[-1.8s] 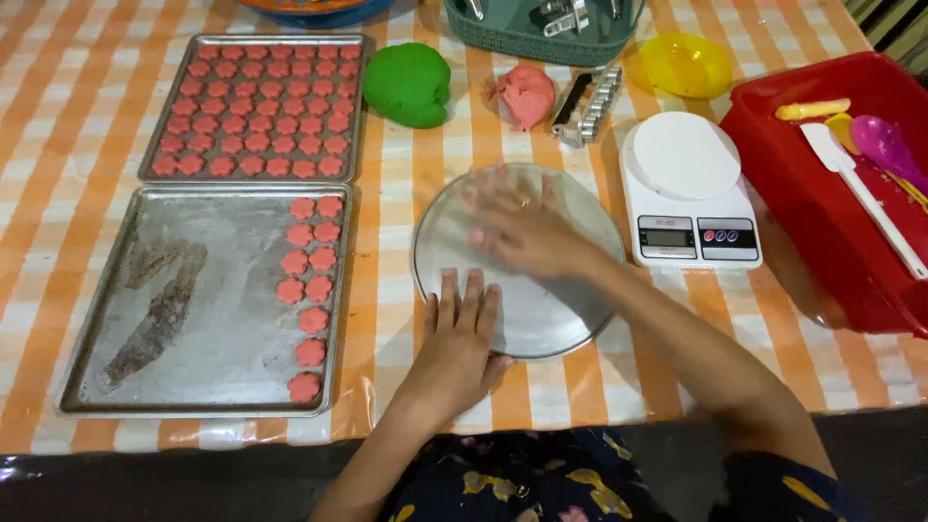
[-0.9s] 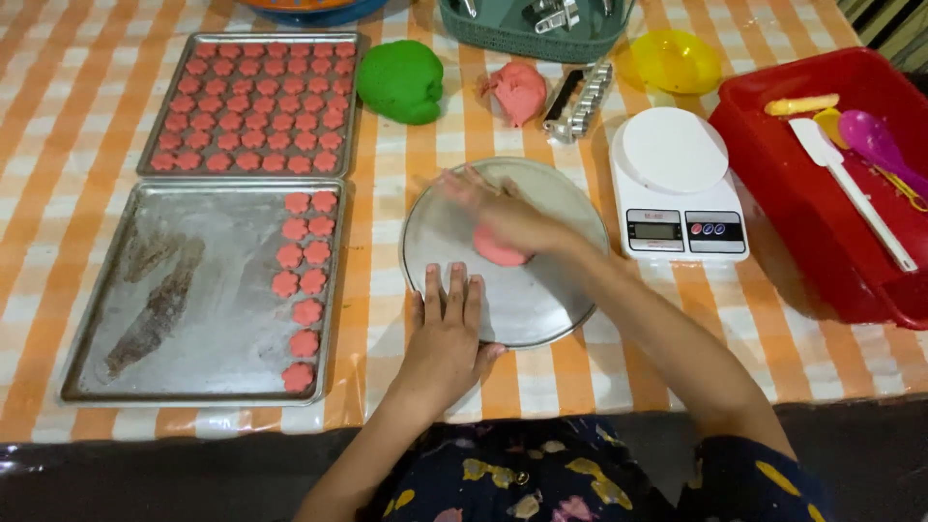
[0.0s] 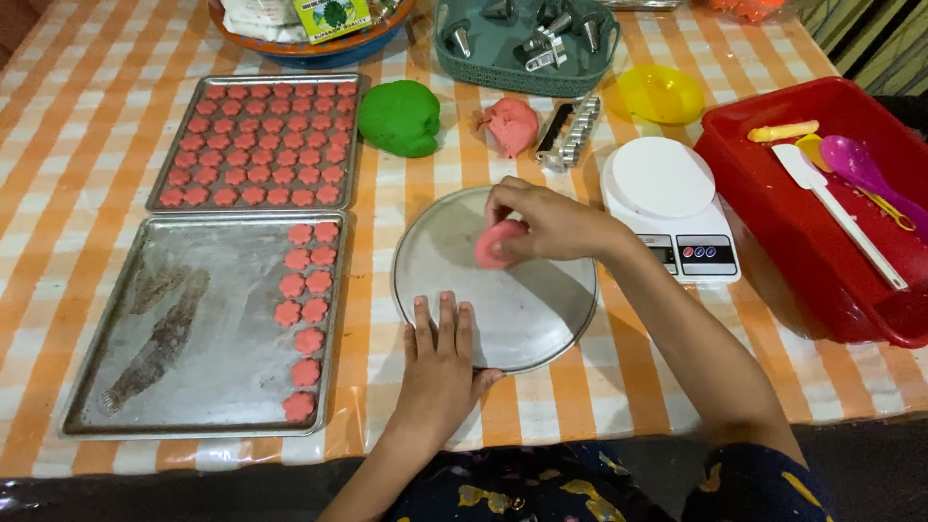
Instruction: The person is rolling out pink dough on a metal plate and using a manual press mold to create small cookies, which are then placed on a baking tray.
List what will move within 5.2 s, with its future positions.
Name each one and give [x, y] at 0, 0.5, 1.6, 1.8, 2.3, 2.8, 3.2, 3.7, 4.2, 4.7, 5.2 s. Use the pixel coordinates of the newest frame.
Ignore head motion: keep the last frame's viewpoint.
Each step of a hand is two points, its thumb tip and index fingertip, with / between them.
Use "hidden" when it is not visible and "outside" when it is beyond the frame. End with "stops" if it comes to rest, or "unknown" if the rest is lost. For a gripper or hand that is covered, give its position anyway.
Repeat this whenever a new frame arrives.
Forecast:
smooth piece of pink dough: [500, 244] [495, 237] [483, 230] [497, 240] [509, 267] [503, 270] [520, 250] [483, 223] [471, 223] [490, 249] [499, 256]
left hand: [502, 371]/[463, 305] [501, 357]/[470, 287] [457, 204]/[485, 215] [477, 210]/[504, 226] [465, 204]/[509, 235] [472, 191]/[521, 201] [537, 226]/[529, 199] [446, 199]/[480, 191] [434, 204]/[464, 195] [468, 208]/[491, 234] [480, 205]/[488, 226]
right hand: [502, 251]/[493, 236] [483, 233]/[467, 221] [501, 230]/[495, 217] [509, 242]/[493, 241] [514, 186]/[501, 256] [513, 198]/[492, 244] [565, 174]/[534, 217] [502, 209]/[495, 206] [491, 225]/[489, 212] [504, 217]/[509, 243] [515, 196]/[496, 224]

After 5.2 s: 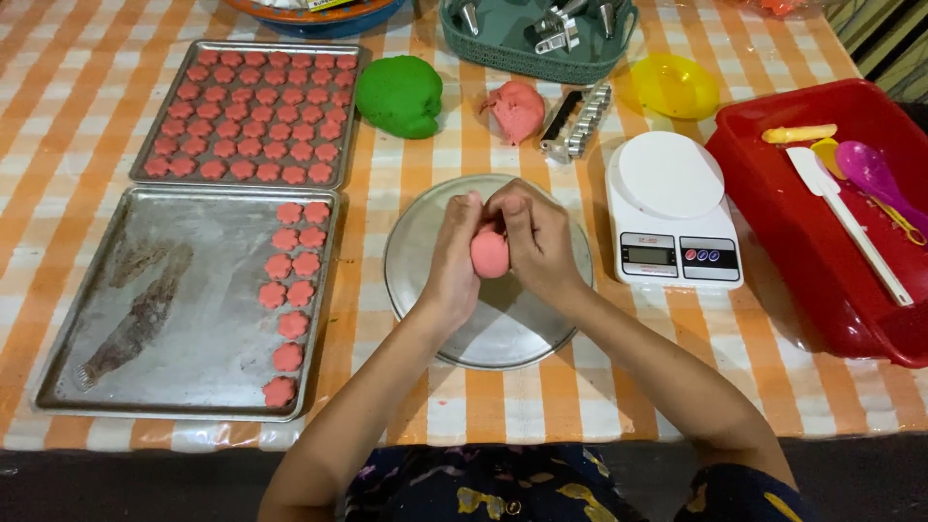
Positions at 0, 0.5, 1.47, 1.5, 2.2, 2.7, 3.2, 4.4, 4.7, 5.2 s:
smooth piece of pink dough: [490, 252] [499, 242] [510, 273] [509, 273] [473, 255] hidden hidden [530, 252] [486, 236] [523, 231]
left hand: [474, 197]/[482, 220] [501, 213]/[516, 217] [518, 209]/[543, 203] [515, 214]/[537, 215] [435, 185]/[464, 169] [463, 196]/[505, 210] [493, 204]/[506, 182] [478, 345]/[441, 280] stops
right hand: [509, 191]/[490, 219] [506, 189]/[515, 227] [509, 188]/[494, 185] [518, 187]/[500, 180] [477, 219]/[471, 157] [483, 216]/[490, 250] [495, 187]/[483, 153] [508, 234]/[500, 200] [423, 202]/[411, 169] [497, 187]/[487, 161]

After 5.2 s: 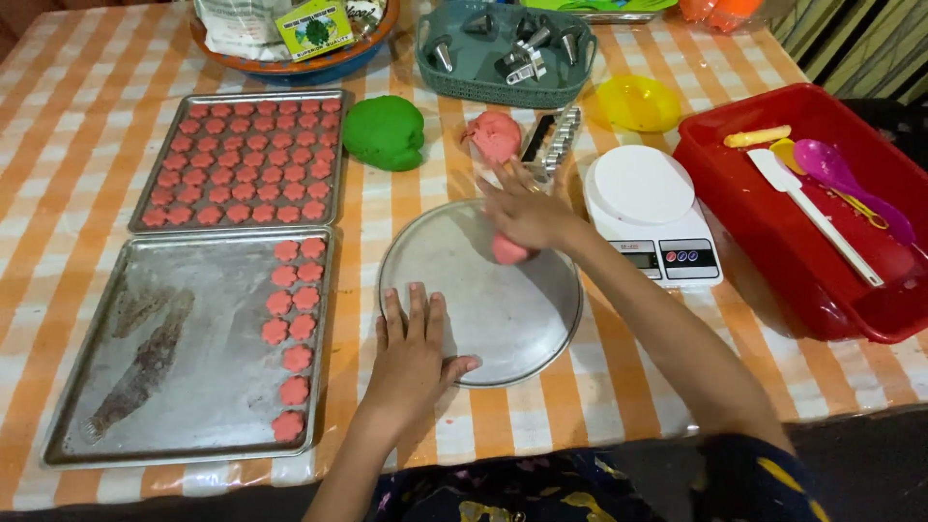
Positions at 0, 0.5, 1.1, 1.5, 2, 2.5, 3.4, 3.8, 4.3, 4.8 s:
smooth piece of pink dough: [510, 246] [504, 246] [495, 246] [490, 246] [497, 267] [496, 260] [495, 249] [489, 251] [482, 253] [474, 256]
right hand: [482, 207]/[470, 183] [457, 286]/[443, 245] [432, 327]/[417, 264] [450, 219]/[449, 196] [476, 255]/[467, 208] [464, 306]/[443, 256] [444, 216]/[449, 201] [444, 294]/[437, 242] [393, 315]/[381, 267] [409, 233]/[407, 223]

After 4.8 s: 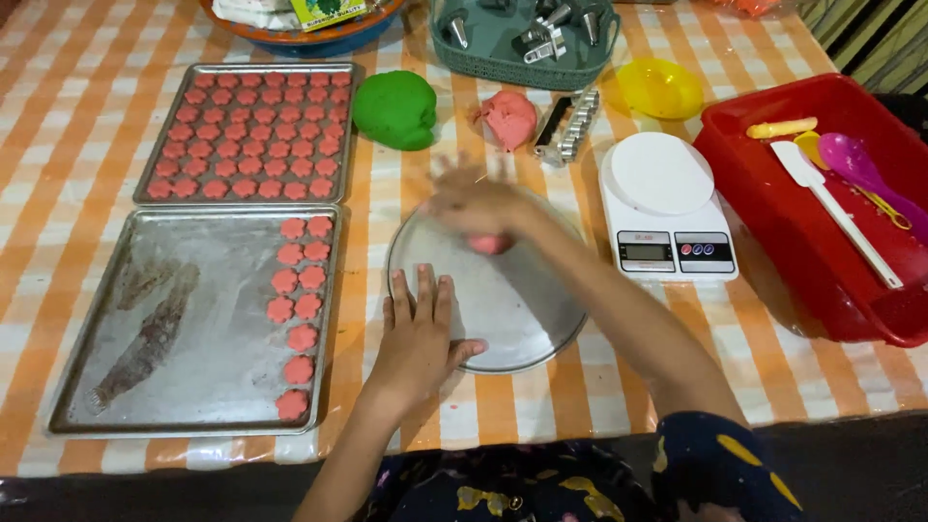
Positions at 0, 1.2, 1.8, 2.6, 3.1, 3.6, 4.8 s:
smooth piece of pink dough: [489, 239] [508, 240] [501, 241] [493, 242] [495, 252] stops
right hand: [424, 213]/[421, 203] [464, 206]/[458, 194] [484, 226]/[482, 197] [435, 210]/[433, 188] [453, 252]/[437, 227] [508, 283]/[491, 248] [696, 158]/[686, 131]

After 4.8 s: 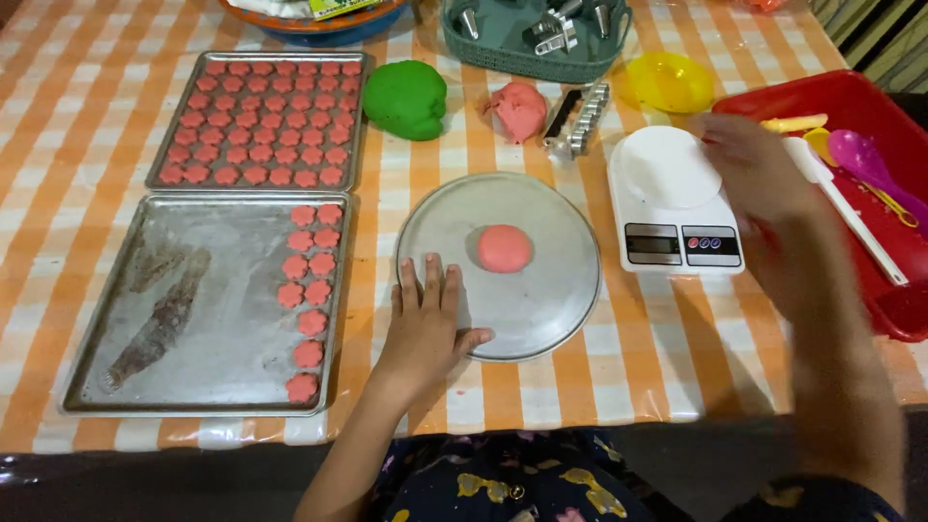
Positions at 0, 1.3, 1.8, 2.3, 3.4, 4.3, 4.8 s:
steel rolling pin: hidden [514, 251] [503, 236] [504, 257] [500, 223] [502, 271] [500, 265]
left hand: [490, 330]/[451, 266] [480, 282]/[477, 209] [477, 248]/[472, 221] [442, 295]/[480, 247] [479, 205]/[463, 192] [478, 334]/[470, 269] [494, 313]/[465, 247]
right hand: [703, 154]/[694, 127] [572, 273]/[576, 245] [536, 255]/[535, 230] [542, 283]/[529, 239] [513, 188]/[517, 165] [536, 303]/[537, 251] [527, 270]/[527, 230]

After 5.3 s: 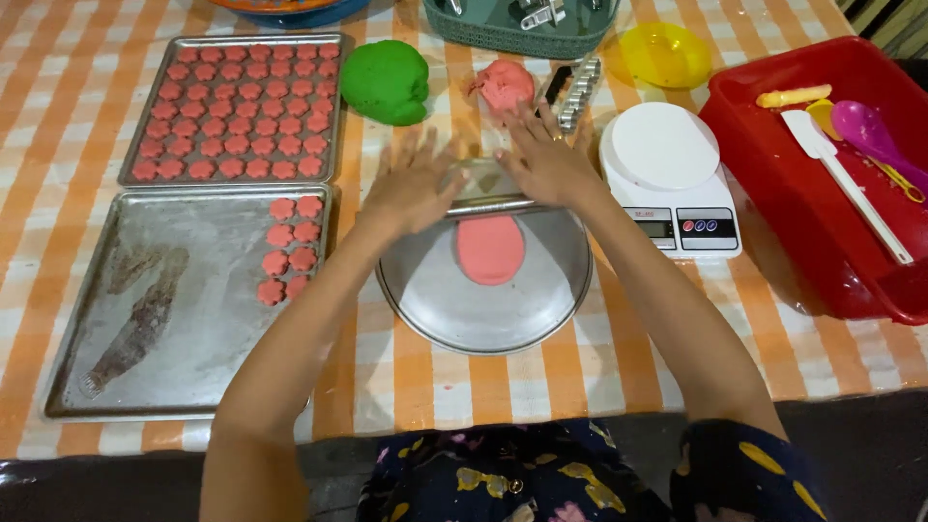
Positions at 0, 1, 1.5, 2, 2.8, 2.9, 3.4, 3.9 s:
smooth piece of pink dough: [490, 248] [490, 248] [490, 248] [496, 269] [495, 272] [496, 272] [506, 285] [505, 212]
steel rolling pin: [489, 204] [490, 273] [498, 308] [500, 324] [495, 352] stops
left hand: [467, 175]/[456, 145] [488, 338]/[458, 251] [480, 389]/[468, 320] [474, 227]/[485, 212] [480, 225]/[482, 236] [478, 232]/[480, 234] [474, 269]/[492, 251] [478, 227]/[492, 228]
right hand: [496, 152]/[499, 116] [509, 297]/[516, 235] [522, 366]/[530, 303] [573, 316]/[545, 300] [569, 333]/[539, 317] [567, 334]/[537, 317] [559, 336]/[535, 320] [575, 336]/[537, 323]

